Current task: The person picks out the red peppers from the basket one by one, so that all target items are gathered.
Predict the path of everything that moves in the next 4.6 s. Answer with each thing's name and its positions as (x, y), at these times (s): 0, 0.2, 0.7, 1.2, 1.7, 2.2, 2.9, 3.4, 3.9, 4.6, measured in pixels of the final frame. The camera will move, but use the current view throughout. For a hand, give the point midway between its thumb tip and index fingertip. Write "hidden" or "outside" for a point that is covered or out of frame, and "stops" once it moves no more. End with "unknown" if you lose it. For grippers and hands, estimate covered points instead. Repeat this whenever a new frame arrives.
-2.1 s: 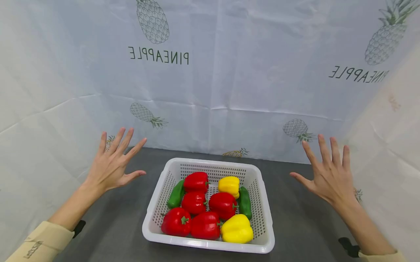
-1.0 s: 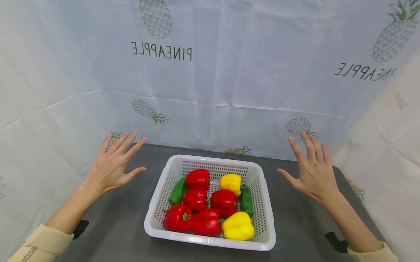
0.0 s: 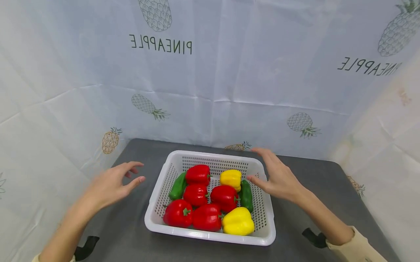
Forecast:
red bell pepper: (224, 198) (224, 198) (224, 198) (224, 198) (223, 197) (223, 197) (223, 196) (225, 189) (230, 182) (243, 176)
left hand: (143, 175) (148, 186) (153, 202) (153, 204) stops
right hand: (250, 165) (241, 172) (227, 186) (225, 193) (224, 196) (224, 196) (224, 197) (228, 189) (235, 182) (248, 174)

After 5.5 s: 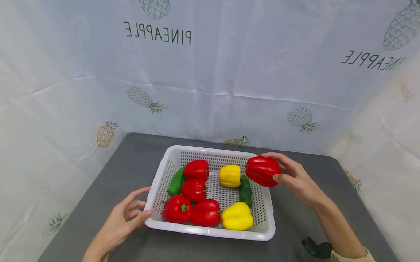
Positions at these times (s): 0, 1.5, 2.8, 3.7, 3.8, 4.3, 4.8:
red bell pepper: (262, 171) (275, 165) (282, 160) (283, 159) (280, 161) (275, 164) (273, 163)
right hand: (268, 168) (278, 165) (283, 164) (284, 162) (282, 164) (277, 166) (278, 164)

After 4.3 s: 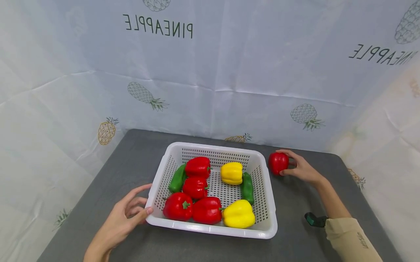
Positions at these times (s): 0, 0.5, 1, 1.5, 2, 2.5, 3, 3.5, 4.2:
right hand: (280, 164) (281, 161) (283, 160) (287, 147) (271, 139) (241, 138) (213, 147) (203, 161) (199, 166)

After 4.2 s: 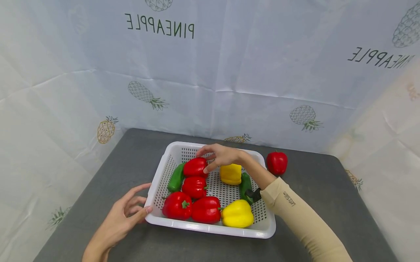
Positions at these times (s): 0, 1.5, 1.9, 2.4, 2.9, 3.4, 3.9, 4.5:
red bell pepper: (196, 167) (196, 166) (200, 158) (212, 153) (232, 150) (249, 152) (260, 152) (275, 152)
right hand: (199, 166) (197, 166) (203, 156) (215, 150) (237, 146) (253, 150) (264, 151) (280, 151)

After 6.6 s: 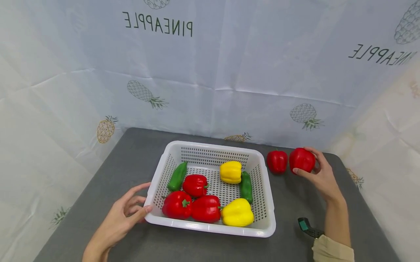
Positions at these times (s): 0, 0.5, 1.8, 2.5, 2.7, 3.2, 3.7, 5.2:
right hand: (303, 159) (303, 160) (300, 162) (300, 162) (302, 161) (310, 156) (312, 147) (224, 142)

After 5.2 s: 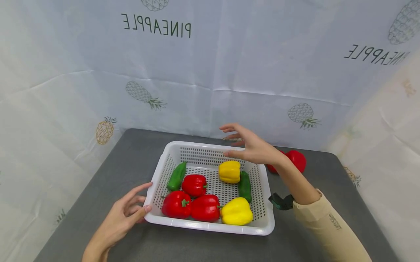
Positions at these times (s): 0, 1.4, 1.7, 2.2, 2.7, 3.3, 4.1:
red bell pepper: (194, 185) (194, 188) (194, 188) (195, 186) (194, 173) (207, 160) (239, 150)
right hand: (222, 142) (189, 184) (189, 187) (191, 190) (191, 175) (205, 160) (238, 148)

